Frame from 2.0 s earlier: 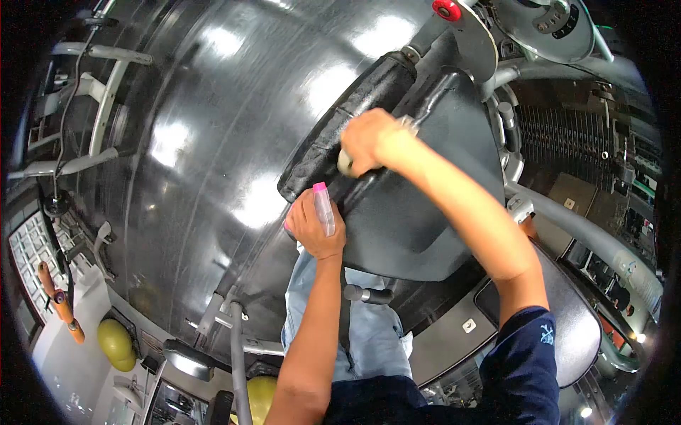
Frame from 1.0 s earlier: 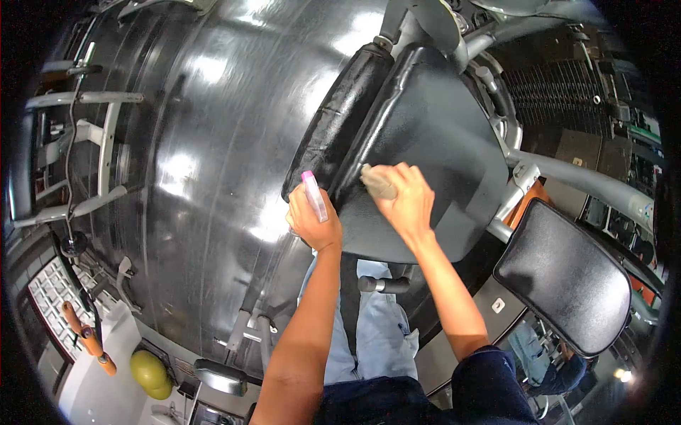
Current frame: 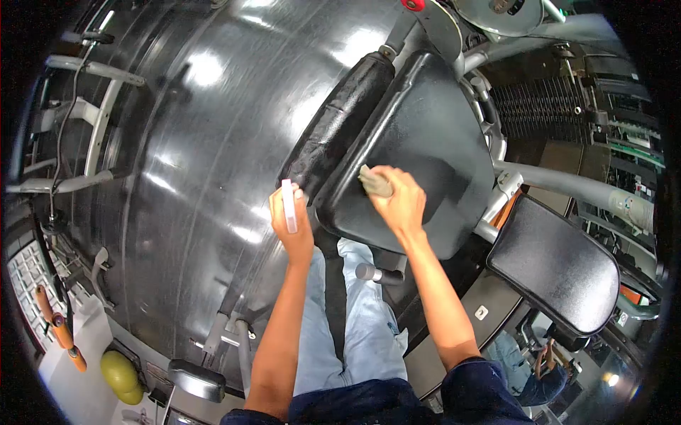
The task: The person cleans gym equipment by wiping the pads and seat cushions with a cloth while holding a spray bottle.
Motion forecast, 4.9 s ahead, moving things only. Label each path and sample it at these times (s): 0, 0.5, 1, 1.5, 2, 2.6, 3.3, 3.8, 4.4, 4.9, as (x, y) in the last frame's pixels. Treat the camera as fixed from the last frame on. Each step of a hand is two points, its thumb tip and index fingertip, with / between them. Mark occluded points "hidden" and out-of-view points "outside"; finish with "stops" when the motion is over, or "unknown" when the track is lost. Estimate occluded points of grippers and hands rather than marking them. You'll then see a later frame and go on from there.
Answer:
clear spray bottle with pink nozzle: (289, 208) (272, 246) (269, 251) (272, 261) (262, 266) (254, 270) (303, 258) (309, 250) (308, 225) (347, 239)
beige cleaning cloth: (376, 183) (352, 164) (333, 160) (331, 179) (345, 222) (328, 237) (340, 245) (345, 241) (347, 222) (368, 205)
left hand: (296, 194)/(294, 189) (282, 238)/(282, 237) (278, 244)/(277, 238) (281, 251)/(280, 249) (269, 256)/(269, 253) (259, 260)/(260, 255) (297, 241)/(299, 239) (304, 232)/(302, 227) (319, 211)/(316, 214) (349, 212)/(355, 209)
right hand: (372, 188)/(376, 172) (347, 170)/(350, 158) (337, 168)/(337, 153) (321, 201)/(320, 189) (326, 238)/(328, 232) (331, 242)/(326, 235) (346, 252)/(334, 237) (352, 245)/(345, 231) (349, 225)/(350, 214) (361, 205)/(364, 195)

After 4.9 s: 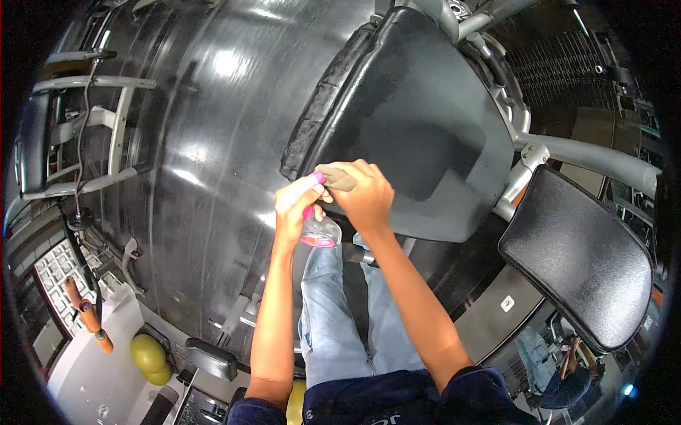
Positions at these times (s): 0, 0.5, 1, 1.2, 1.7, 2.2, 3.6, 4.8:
clear spray bottle with pink nozzle: (315, 217) (306, 213) (308, 214) (309, 213) (317, 206) (320, 204) (395, 152) (423, 131)
beige cleaning cloth: (338, 178) (360, 163) (381, 156) (353, 153) (360, 129) (373, 109) (406, 109) (425, 37)
left hand: (315, 188)/(324, 184) (318, 181)/(321, 188) (323, 174)/(327, 186) (323, 176)/(330, 182) (314, 172)/(324, 186) (311, 169)/(322, 185) (398, 124)/(400, 139) (436, 102)/(436, 115)
right hand: (332, 180)/(333, 168) (352, 166)/(356, 153) (370, 159)/(380, 147) (349, 157)/(356, 138) (359, 134)/(366, 119) (374, 118)/(377, 99) (405, 116)/(407, 100) (425, 43)/(426, 29)

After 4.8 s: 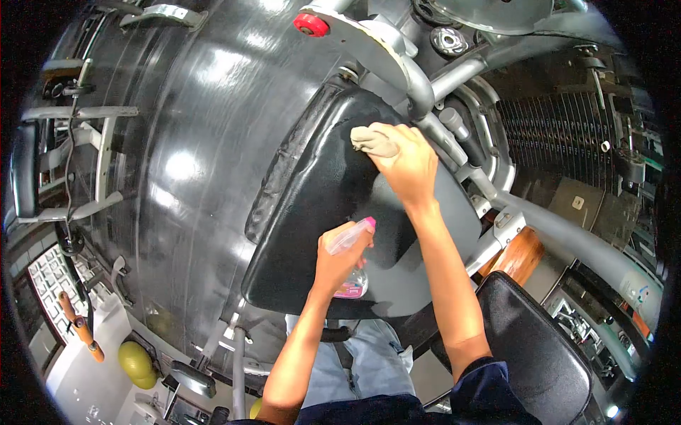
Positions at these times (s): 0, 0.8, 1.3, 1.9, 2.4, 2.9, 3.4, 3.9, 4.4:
clear spray bottle with pink nozzle: (350, 266) (387, 243) stops
beige cleaning cloth: (373, 141) (396, 120) (409, 112) (424, 136) (422, 126) (414, 135) (419, 145) (426, 159) (434, 163)
left hand: (372, 231)/(371, 242) (414, 202)/(409, 214) (418, 202)/(414, 206) stops
right hand: (373, 148)/(376, 130) (393, 126)/(398, 111) (408, 114)/(407, 112) (430, 144)/(436, 138) (421, 133)/(424, 121) (413, 144)/(419, 127) (415, 153)/(424, 140) (422, 164)/(430, 151) (435, 168)/(433, 154)

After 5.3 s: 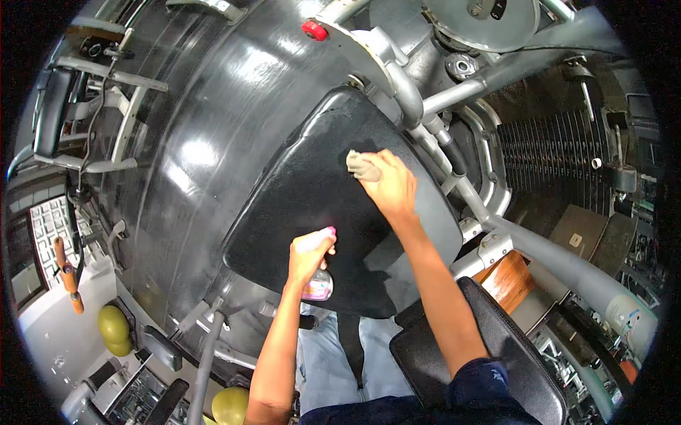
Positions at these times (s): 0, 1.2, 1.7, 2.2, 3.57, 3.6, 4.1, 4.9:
clear spray bottle with pink nozzle: (317, 270) (310, 273) (309, 277) (309, 277) (268, 315) (268, 317) (275, 326) (276, 327)
beige cleaning cloth: (363, 167) (346, 186) (344, 190) (355, 200) (313, 218) (309, 223) (320, 241) (288, 281)
left hand: (331, 237)/(333, 236) (327, 239)/(332, 236) (327, 240)/(332, 237) (326, 241)/(332, 239) (259, 301)/(267, 300) (257, 301)/(267, 301) (264, 305)/(275, 308) (264, 308)/(275, 311)
right hand: (361, 175)/(364, 160) (341, 191)/(347, 176) (339, 195)/(345, 182) (348, 203)/(355, 192) (307, 225)/(314, 212) (303, 228)/(310, 214) (313, 244)/(318, 233) (288, 287)/(286, 275)

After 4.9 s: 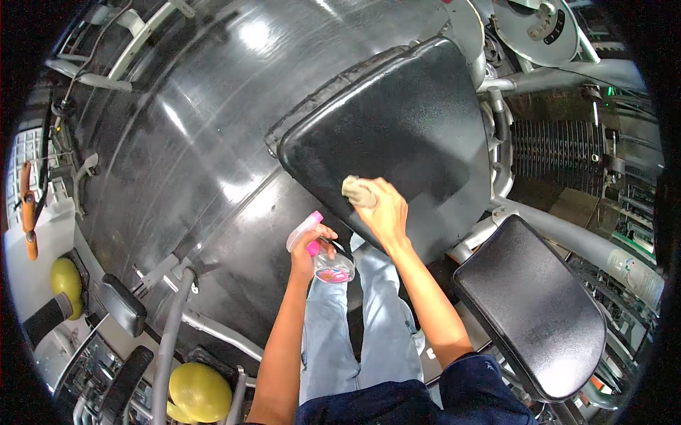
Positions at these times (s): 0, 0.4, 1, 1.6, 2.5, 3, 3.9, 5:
clear spray bottle with pink nozzle: (325, 256) (321, 258) (293, 270) (281, 266) (295, 287) (305, 308) (325, 262) (323, 257)
beige cleaning cloth: (359, 192) (361, 183) (333, 201) (320, 210) (324, 215) (357, 224) (354, 190) (390, 180)
left hand: (314, 229)/(324, 236) (312, 231)/(325, 238) (277, 245)/(288, 246) (265, 245)/(277, 247) (280, 266)/(291, 266) (297, 287)/(305, 288) (328, 239)/(334, 240) (332, 231)/(336, 232)
right hand: (355, 201)/(359, 184) (357, 190)/(364, 174) (333, 210)/(333, 192) (329, 216)/(318, 202) (327, 214)/(332, 213) (360, 227)/(369, 225) (352, 198)/(360, 183) (386, 185)/(395, 174)

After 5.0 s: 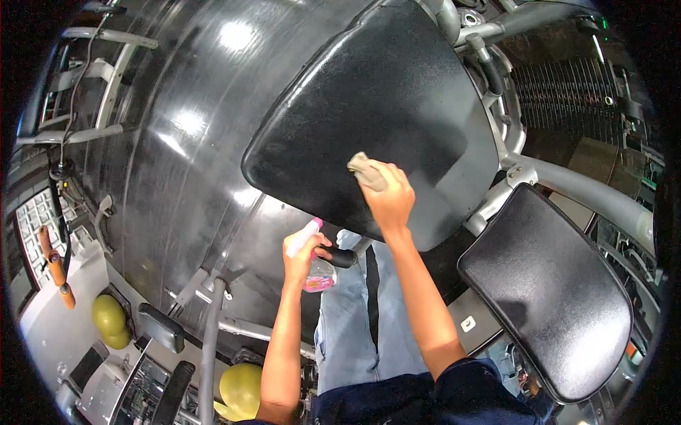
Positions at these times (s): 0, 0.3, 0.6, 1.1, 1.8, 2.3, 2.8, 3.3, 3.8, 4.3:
clear spray bottle with pink nozzle: (314, 263) (315, 263) (314, 264) (316, 261) (355, 235) (380, 217) (383, 211) (400, 195) (411, 165) (426, 144)
beige cleaning cloth: (366, 172) (366, 200) (385, 158) (399, 147) (408, 131) (424, 118) (424, 118) (444, 110) stops
left hand: (317, 236)/(323, 235) (314, 234)/(322, 231) (313, 234)/(319, 223) (310, 229)/(313, 219) (352, 207)/(360, 199) (384, 190)/(391, 192) (376, 184)/(385, 190) (393, 167)/(401, 172) (404, 136)/(409, 144) (417, 118)/(424, 127)
right hand: (363, 178)/(370, 164) (369, 207)/(367, 191) (380, 165)/(387, 151) (394, 155)/(401, 141) (406, 138)/(412, 122) (419, 123)/(425, 114) (420, 124)/(426, 114) (440, 116)/(446, 105) stops

